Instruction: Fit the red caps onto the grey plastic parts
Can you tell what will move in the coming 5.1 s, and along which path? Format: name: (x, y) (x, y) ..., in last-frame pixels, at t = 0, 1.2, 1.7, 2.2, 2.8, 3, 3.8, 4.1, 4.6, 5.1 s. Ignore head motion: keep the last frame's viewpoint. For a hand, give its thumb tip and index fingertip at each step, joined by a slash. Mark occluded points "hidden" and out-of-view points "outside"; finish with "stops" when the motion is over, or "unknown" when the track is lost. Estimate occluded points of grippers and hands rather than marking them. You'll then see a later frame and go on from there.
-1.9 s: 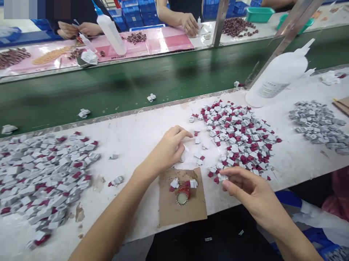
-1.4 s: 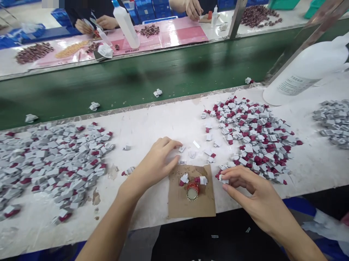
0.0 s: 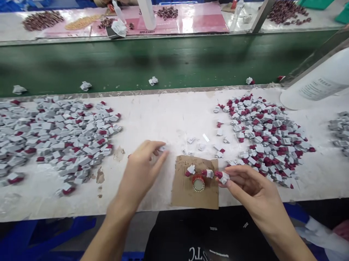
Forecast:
grey plastic part with red cap: (222, 177) (205, 188) (202, 186) (225, 161) (220, 165) (218, 171) (217, 159) (191, 111) (153, 76) hidden
small grey plastic block: (162, 149) (180, 165) (186, 162) (207, 160) (211, 163) (211, 169) (209, 157) hidden hidden hidden
left hand: (166, 150)/(166, 146) (182, 170)/(185, 163) (187, 165)/(191, 161) (212, 164)/(213, 158) (216, 167)/(220, 162) (214, 171)/(220, 169) (216, 160)/(219, 159) (190, 113)/(190, 113) (151, 71)/(145, 70) (216, 68)/(211, 63)
right hand: (226, 178)/(224, 176) (211, 192)/(203, 192) (211, 190)/(200, 193) (229, 162)/(227, 157) (224, 167)/(224, 162) (221, 172)/(219, 169) (224, 163)/(218, 159) (218, 116)/(218, 106) (203, 75)/(206, 70) (215, 67)/(220, 62)

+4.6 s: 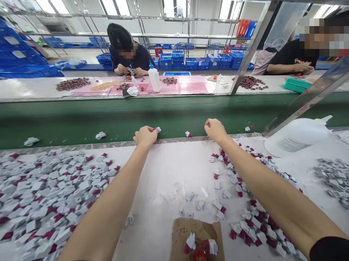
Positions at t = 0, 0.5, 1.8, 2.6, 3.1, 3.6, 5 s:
left hand: (157, 127)/(151, 125) (209, 124)/(205, 120) unknown
right hand: (199, 128)/(202, 124) (208, 122)/(212, 117) unknown

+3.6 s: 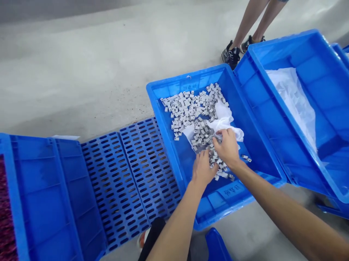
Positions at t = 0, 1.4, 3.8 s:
crumpled white liner sheet: (224, 122) (222, 134) (222, 134)
left hand: (213, 163)/(212, 154) (179, 142)/(182, 138) unknown
right hand: (214, 138)/(216, 135) (185, 139)/(184, 139) unknown

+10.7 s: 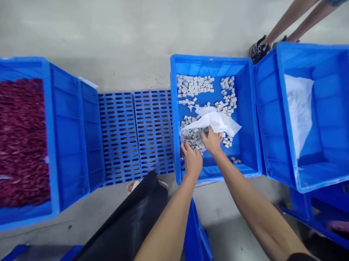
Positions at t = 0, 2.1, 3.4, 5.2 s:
crumpled white liner sheet: (214, 121) (219, 132) hidden hidden
right hand: (199, 133)/(204, 127) (223, 141)/(225, 139) unknown

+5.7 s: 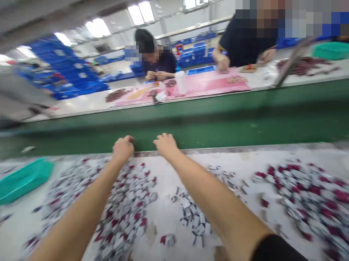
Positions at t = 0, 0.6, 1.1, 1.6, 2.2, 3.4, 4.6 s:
grey plastic part with red cap: (153, 190) (215, 260) (205, 245) hidden hidden hidden hidden
grey plastic part with red cap: (211, 174) outside outside outside outside outside outside
left hand: (143, 134)/(139, 132) (207, 256)/(218, 255) (201, 243)/(207, 234) outside outside outside outside
right hand: (152, 147)/(154, 140) outside outside outside outside outside outside

